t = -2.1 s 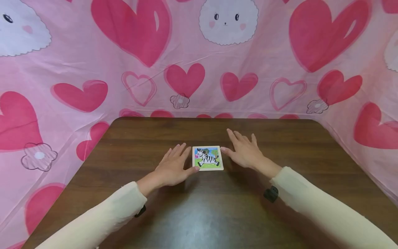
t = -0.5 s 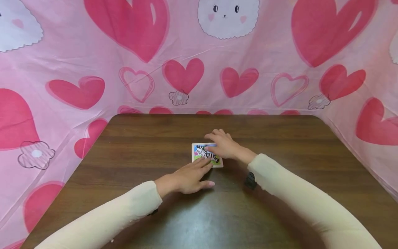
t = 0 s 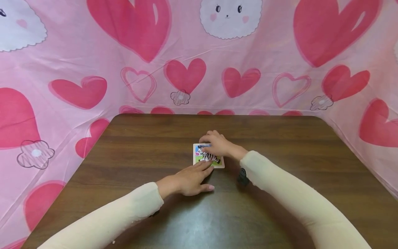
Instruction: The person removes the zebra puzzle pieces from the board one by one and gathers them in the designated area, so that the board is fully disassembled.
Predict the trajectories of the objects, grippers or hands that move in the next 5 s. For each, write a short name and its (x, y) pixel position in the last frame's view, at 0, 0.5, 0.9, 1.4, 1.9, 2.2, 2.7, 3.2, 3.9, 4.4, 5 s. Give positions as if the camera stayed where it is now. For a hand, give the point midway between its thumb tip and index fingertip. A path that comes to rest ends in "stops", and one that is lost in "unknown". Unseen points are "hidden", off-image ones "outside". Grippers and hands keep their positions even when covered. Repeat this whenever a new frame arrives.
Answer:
blue puzzle piece with zebra head: (199, 147) (199, 147) (199, 147) (199, 147) (199, 147) (199, 147) (198, 146) (201, 145) (222, 139) (237, 142) (237, 142)
right hand: (200, 147) (196, 151) (196, 151) (196, 151) (196, 149) (196, 149) (196, 149) (198, 146) (220, 140) (236, 143) (230, 139)

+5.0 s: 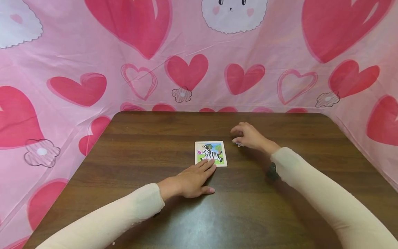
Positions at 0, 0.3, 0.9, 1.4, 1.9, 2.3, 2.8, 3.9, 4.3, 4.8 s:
puzzle piece with zebra mane and sky: (208, 147) (208, 147) (208, 146) (208, 146) (209, 145) (209, 145) (210, 144) (247, 136) (256, 138) (257, 141)
right hand: (233, 137) (219, 139) (205, 145) (203, 150) (204, 150) (204, 150) (206, 150) (244, 138) (253, 141) (253, 137)

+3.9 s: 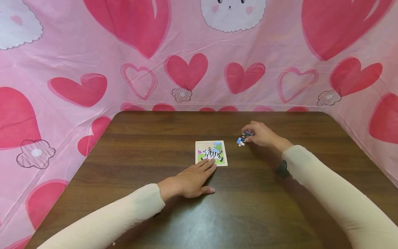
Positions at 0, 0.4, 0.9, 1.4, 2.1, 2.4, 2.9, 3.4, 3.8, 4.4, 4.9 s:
puzzle piece with zebra mane and sky: (247, 135) (256, 138) stops
blue and green corner puzzle piece: (218, 145) (218, 145) (218, 145) (218, 145) (218, 145) (216, 145) (217, 145) (217, 144) (219, 144) (227, 139) (255, 138)
right hand: (245, 137) (254, 140) (253, 136) (229, 135) (215, 141) (212, 145) (214, 148) (214, 149) (216, 149) (225, 143) (254, 139)

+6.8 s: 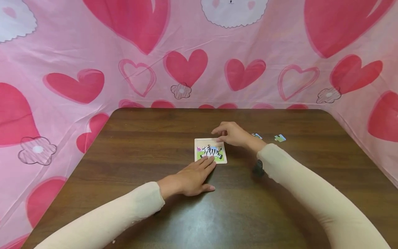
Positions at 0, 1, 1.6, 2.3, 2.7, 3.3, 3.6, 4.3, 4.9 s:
puzzle piece with pink zebra muzzle: (200, 150) (201, 149) (201, 149) (201, 149) (201, 148) (208, 144) (219, 142) (247, 149) (250, 151)
right hand: (214, 138) (199, 150) (199, 151) (200, 150) (200, 151) (207, 145) (218, 143) (247, 150) (249, 152)

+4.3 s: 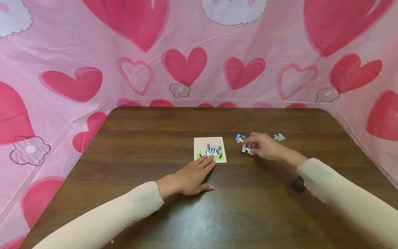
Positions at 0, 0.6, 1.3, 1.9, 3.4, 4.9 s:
right hand: (247, 149) (248, 151) (219, 143) (210, 146) stops

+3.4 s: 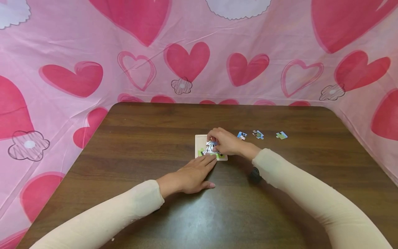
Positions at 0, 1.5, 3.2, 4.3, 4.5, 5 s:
black and white striped puzzle piece: (211, 147) (211, 145) (268, 149) hidden hidden (269, 147)
right hand: (210, 147) (209, 145) (269, 149) (223, 138) (219, 140) (214, 148)

